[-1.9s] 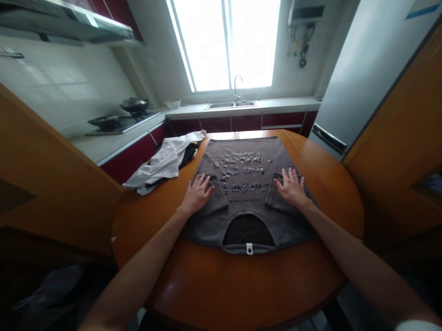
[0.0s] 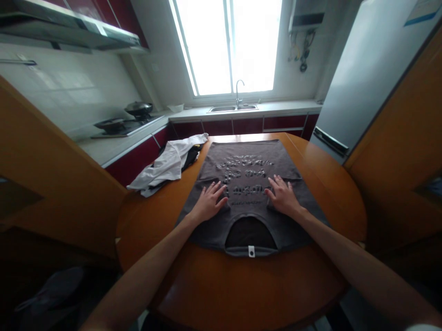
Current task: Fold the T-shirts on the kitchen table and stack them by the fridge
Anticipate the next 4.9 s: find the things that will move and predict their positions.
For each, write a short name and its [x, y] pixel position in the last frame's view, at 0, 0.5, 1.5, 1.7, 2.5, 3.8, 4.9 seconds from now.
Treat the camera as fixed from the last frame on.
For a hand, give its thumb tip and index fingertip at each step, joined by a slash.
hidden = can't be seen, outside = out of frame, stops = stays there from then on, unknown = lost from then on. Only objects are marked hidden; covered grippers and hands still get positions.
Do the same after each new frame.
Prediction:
left hand: [227, 198]/[227, 187] [236, 240]/[238, 232] [226, 260]/[228, 250] [228, 253]/[227, 248] [231, 232]/[228, 233] [233, 219]/[229, 221] [210, 225]/[209, 224]
right hand: [266, 189]/[268, 179] [268, 188]/[263, 187] [261, 204]/[258, 207] [261, 207]/[258, 209] [266, 227]/[273, 223] [278, 226]/[274, 223] [272, 211]/[270, 209]

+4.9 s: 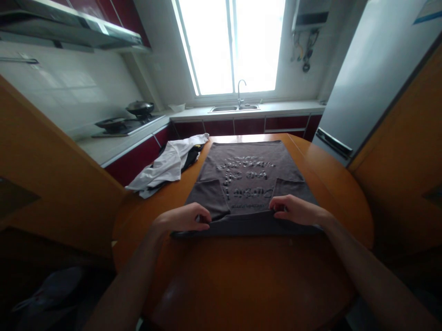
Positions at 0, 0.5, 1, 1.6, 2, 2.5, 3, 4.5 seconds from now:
left hand: [209, 229]/[209, 228] [214, 209]/[212, 211] [216, 207]/[214, 210] [189, 233]/[198, 216] [189, 228]/[190, 225] [191, 209]/[194, 208] [199, 194]/[198, 194] unknown
right hand: [274, 216]/[272, 213] [274, 201]/[267, 194] [273, 204]/[268, 197] [294, 223]/[290, 210] [310, 219]/[307, 214] [305, 199]/[303, 199] [298, 188]/[297, 187] [301, 172]/[302, 172]

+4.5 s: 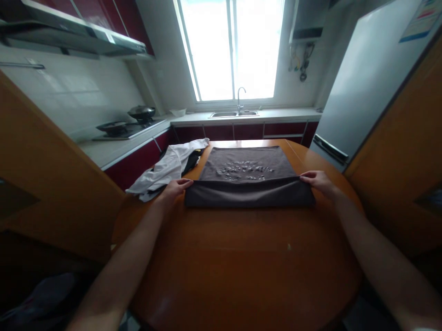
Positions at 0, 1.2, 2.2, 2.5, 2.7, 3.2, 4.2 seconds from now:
dark gray T-shirt with embossed lettering: [247, 182] [247, 173] [245, 174] [245, 195] [246, 204] stops
right hand: [299, 177]/[300, 177] [289, 165]/[291, 166] [305, 194]/[301, 194] [325, 226]/[319, 224] [331, 246]/[326, 241] [249, 208]/[251, 195] unknown

